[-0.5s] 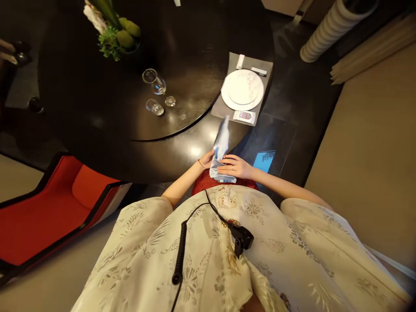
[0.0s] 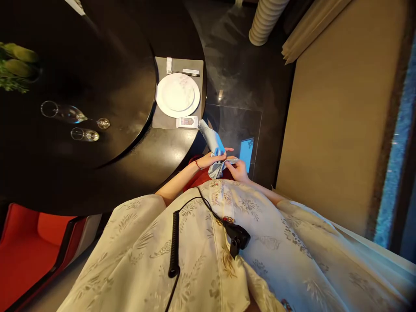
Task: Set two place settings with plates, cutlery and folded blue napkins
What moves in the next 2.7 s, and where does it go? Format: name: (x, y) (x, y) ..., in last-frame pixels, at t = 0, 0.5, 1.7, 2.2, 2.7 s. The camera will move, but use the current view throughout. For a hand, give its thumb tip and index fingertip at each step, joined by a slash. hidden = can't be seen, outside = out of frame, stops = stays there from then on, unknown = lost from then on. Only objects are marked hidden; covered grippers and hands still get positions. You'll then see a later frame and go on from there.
blue cloth napkin: (214, 147) (207, 136) (126, 215) (123, 199) (135, 191)
left hand: (228, 157)/(229, 158) (222, 155)/(224, 146) (135, 218)/(142, 209) (124, 198)/(125, 199) unknown
right hand: (225, 162)/(222, 163) (224, 147)/(229, 148) (155, 210)/(156, 210) unknown

